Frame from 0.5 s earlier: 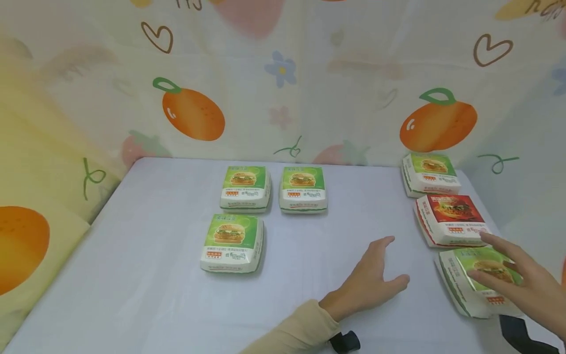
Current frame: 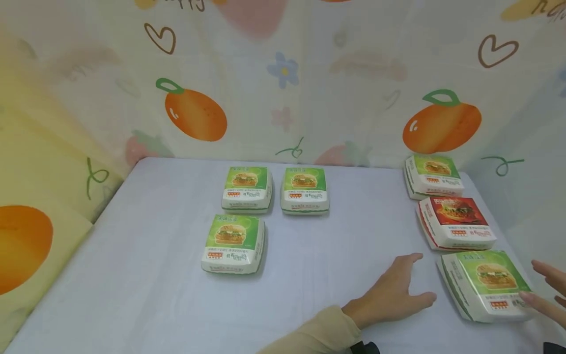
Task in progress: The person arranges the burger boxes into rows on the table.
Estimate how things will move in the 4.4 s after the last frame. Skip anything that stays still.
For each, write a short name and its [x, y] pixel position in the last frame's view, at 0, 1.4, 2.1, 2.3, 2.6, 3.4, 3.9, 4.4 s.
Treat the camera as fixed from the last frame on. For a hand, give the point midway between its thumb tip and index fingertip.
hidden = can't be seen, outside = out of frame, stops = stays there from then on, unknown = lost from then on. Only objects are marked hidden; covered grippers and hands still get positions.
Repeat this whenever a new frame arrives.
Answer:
green burger box: [487, 285] [464, 289] [421, 276] [405, 268] [378, 261] [340, 250] [317, 246] [307, 243]
left hand: [423, 272] [428, 286] [390, 274] [376, 268] [353, 261] [316, 250] [299, 247] [289, 246]
right hand: [517, 268] [491, 284] [445, 269] [426, 263] [399, 255] [360, 257] [339, 253] [327, 251]

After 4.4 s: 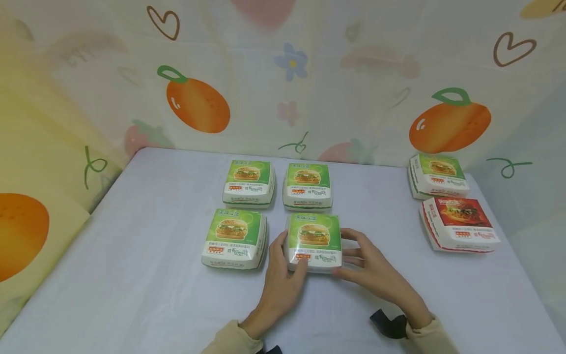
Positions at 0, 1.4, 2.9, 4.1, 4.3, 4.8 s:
left hand: [291, 243] [283, 241] [287, 244] [357, 240] [374, 236] [397, 234]
right hand: [330, 249] [324, 251] [330, 250] [382, 230] [394, 227] [426, 222]

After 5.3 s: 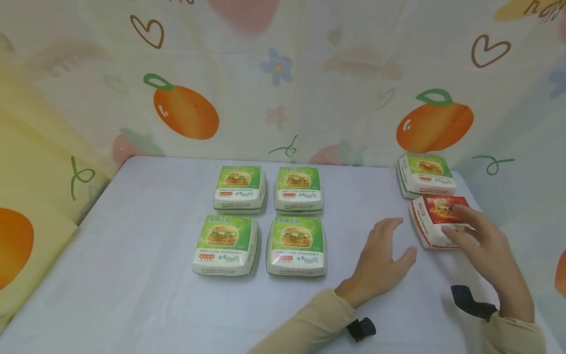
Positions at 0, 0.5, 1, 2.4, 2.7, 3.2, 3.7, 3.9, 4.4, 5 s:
red burger box: [446, 220] [446, 220] [448, 221] [427, 223] [418, 221] [398, 211] [386, 207] [382, 205] [371, 199] [362, 197]
left hand: [403, 231] [415, 229] [421, 229] [405, 231] [395, 229] [376, 219] [366, 213] [361, 212] [353, 207] [347, 207]
right hand: [442, 216] [463, 216] [466, 222] [444, 225] [433, 221] [414, 216] [401, 214] [397, 213] [383, 206] [377, 203]

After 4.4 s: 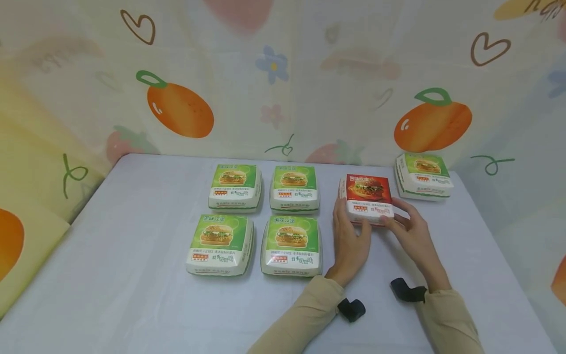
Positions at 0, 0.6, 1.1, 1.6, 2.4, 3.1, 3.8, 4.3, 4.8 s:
red burger box: [367, 199] [358, 197] [358, 195] stops

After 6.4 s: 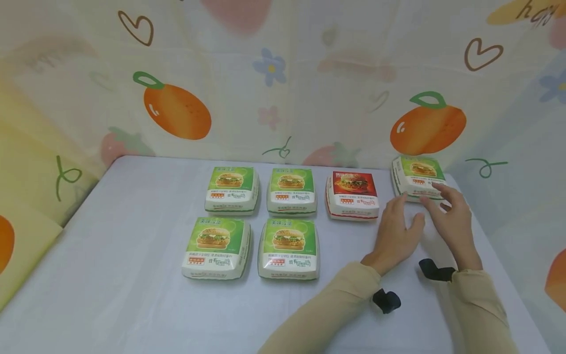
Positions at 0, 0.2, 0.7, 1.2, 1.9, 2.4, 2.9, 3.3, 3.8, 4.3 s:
green burger box: [418, 178] [418, 178] [420, 179] [420, 178] [424, 185] [426, 194] [431, 202] [434, 213] [435, 228] [427, 240]
left hand: [409, 201] [407, 194] [404, 188] [401, 188] [409, 199] [404, 202] [410, 210] [414, 223] [412, 237] [401, 248]
right hand: [422, 190] [427, 188] [434, 185] [433, 184] [439, 191] [445, 199] [452, 205] [457, 214] [456, 230] [449, 244]

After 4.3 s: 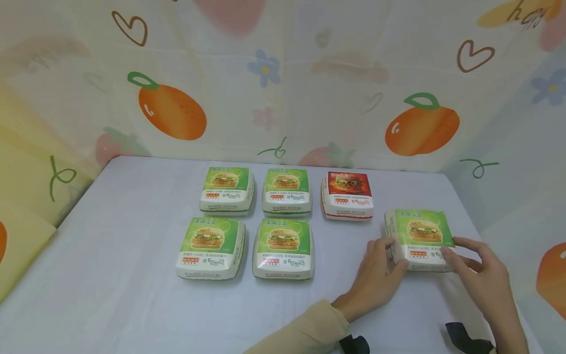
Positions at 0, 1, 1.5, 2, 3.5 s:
green burger box: [420, 240] [389, 250] [372, 251] [360, 249] [355, 249]
left hand: [395, 248] [364, 261] [348, 261] [339, 259] [336, 260]
right hand: [442, 244] [411, 252] [393, 253] [379, 252] [373, 253]

